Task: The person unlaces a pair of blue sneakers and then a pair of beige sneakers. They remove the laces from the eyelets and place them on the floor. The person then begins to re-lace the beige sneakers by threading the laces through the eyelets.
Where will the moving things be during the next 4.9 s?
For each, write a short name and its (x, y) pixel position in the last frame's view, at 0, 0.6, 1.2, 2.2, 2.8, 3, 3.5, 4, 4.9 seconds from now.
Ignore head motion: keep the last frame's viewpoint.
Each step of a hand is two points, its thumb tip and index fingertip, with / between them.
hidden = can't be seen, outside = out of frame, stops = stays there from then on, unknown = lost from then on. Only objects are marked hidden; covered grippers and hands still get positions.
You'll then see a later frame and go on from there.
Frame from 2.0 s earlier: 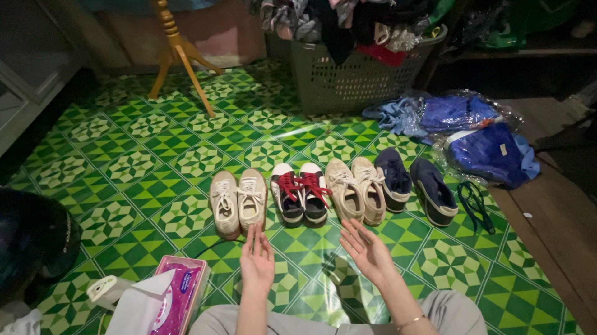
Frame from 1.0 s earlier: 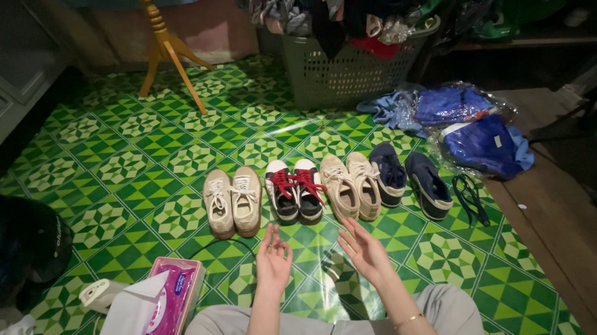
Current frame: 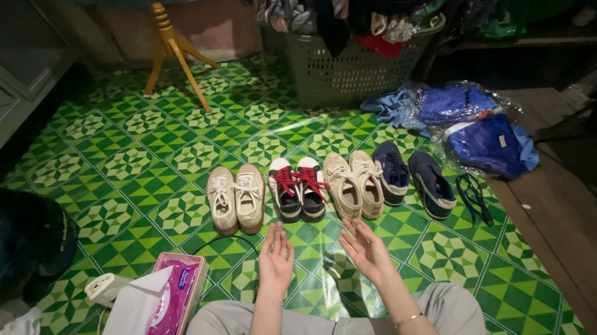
navy blue sneaker: (391, 172) (391, 172) (390, 166) (399, 183) (359, 214) (350, 216) (342, 225) (343, 223) (350, 226)
navy blue shoelace: (391, 165) (391, 165) (391, 165) (400, 183) (359, 212) (351, 214) (344, 223) (346, 220) (350, 224)
beige sneaker: (342, 186) (342, 186) (344, 172) (343, 144) (346, 152) stops
beige sneaker: (368, 184) (368, 184) (368, 171) (367, 145) (369, 153) stops
left hand: (272, 236)/(273, 224) (309, 236)/(308, 226) (376, 223)/(372, 199) (365, 185)/(360, 168) (355, 238)/(346, 225) (337, 239)/(333, 226) (319, 226)/(322, 216) (342, 238)/(327, 214) (337, 222)/(339, 217)
right hand: (360, 226)/(354, 221) (388, 221)/(382, 216) (387, 200)/(395, 190) (391, 222)/(404, 225) (348, 252)/(361, 250) (335, 256)/(343, 248) (352, 225)/(351, 214) (353, 221)/(355, 219) (343, 241)/(347, 242)

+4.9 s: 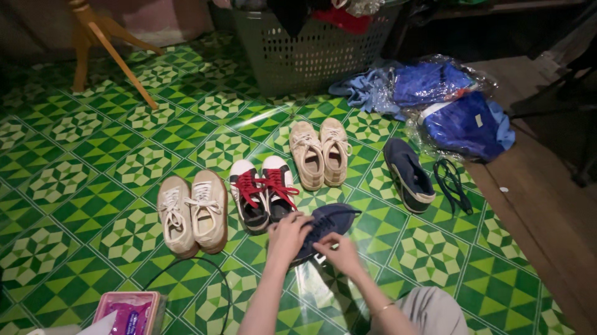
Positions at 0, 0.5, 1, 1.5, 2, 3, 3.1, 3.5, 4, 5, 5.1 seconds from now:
navy blue sneaker: (322, 230) (319, 232) (312, 237) (312, 235) (318, 231) (313, 231) stops
left hand: (307, 228)/(309, 222) (311, 228)/(311, 224) (274, 187)/(270, 183) (302, 236)/(303, 230) (304, 240)/(308, 234) (298, 236)/(289, 231) stops
right hand: (316, 246)/(320, 245) (324, 242)/(323, 242) (327, 231)/(329, 235) (326, 234)/(328, 233) (310, 250)/(317, 242) (307, 238)/(313, 233) (309, 237)/(315, 232) (302, 239)/(309, 228) (326, 232)/(334, 234) (320, 232)/(321, 218) (310, 237)/(312, 229)

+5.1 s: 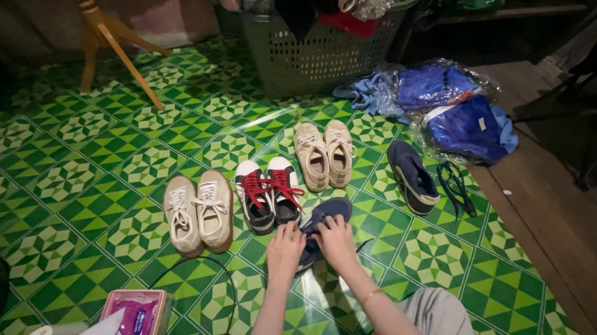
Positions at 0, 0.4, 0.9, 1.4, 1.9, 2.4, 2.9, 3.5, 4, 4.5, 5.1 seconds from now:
navy blue shoelace: (319, 226) (322, 230) (325, 232) (328, 234) (331, 239) (327, 225) (324, 223) (325, 221) (318, 226) (323, 226) (318, 227)
left hand: (304, 237)/(297, 234) (305, 236)/(299, 232) (303, 235)/(294, 228) (301, 233)/(297, 231) (308, 240)/(315, 232) (307, 242)/(315, 234) (309, 242)/(315, 236) (310, 240)/(318, 233) (294, 215)/(287, 203) (317, 239)/(321, 232) (257, 212)/(260, 212)
right hand: (316, 237)/(319, 229) (339, 236)/(335, 223) (352, 233)/(349, 218) (358, 240)/(352, 222) (348, 227)/(347, 230) (317, 242)/(330, 237) (319, 241)/(325, 242) (322, 239)/(328, 242) (323, 243)/(329, 243) stops

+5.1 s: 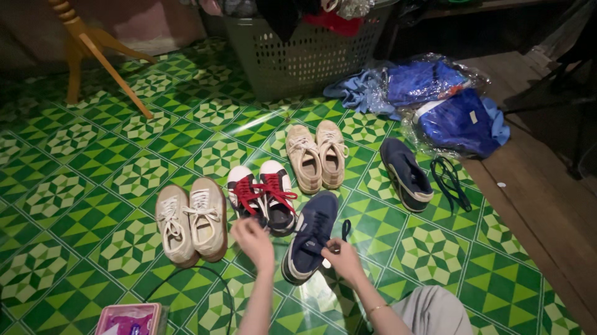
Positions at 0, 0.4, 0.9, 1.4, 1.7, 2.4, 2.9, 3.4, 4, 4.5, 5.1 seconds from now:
navy blue shoelace: (314, 232) (316, 229) (315, 225) (313, 223) (312, 223) (313, 228) (312, 228) (311, 228) (334, 238) (322, 226) (320, 226)
left hand: (252, 219)/(255, 219) (310, 243)/(303, 232) (303, 241)/(301, 232) (305, 243)/(299, 232) (303, 243)/(299, 232) stops
right hand: (322, 251)/(327, 247) (319, 249)/(328, 242) (332, 243)/(329, 246) (313, 236)/(317, 230) (311, 232)/(311, 227) (323, 224)/(325, 218) (316, 229)/(313, 223) (317, 233)/(311, 222) (369, 223)/(378, 213) (317, 240)/(321, 239) (318, 237)/(329, 238)

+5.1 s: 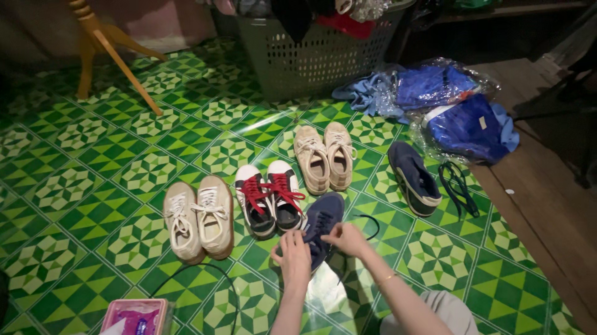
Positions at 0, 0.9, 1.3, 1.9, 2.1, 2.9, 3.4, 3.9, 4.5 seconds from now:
navy blue shoelace: (326, 226) (335, 236) (328, 225) (328, 225) (334, 223) (359, 226) (361, 226) (357, 224) (357, 223)
right hand: (324, 237)/(335, 238) (349, 220)/(351, 216) (337, 239)/(334, 232) (339, 239)/(335, 232) (361, 217)/(362, 216) (317, 230)/(316, 225) (319, 234)/(319, 222) (318, 232)/(314, 228) (321, 228)/(318, 222)

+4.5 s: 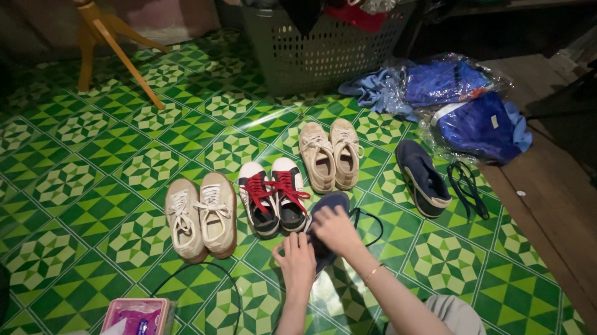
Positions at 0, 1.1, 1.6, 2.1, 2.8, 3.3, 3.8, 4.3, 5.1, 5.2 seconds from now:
navy blue shoelace: (361, 224) (359, 224) (327, 228) (347, 234) (338, 228) (333, 226) (340, 226) (336, 225) stops
right hand: (324, 228)/(321, 222) (327, 226)/(326, 222) (326, 231)/(320, 217) (367, 194)/(367, 184) (335, 236)/(334, 231) (330, 232)/(333, 229) (325, 232)/(326, 229) (326, 232)/(335, 230) (330, 227)/(342, 225) (341, 223)/(347, 216)

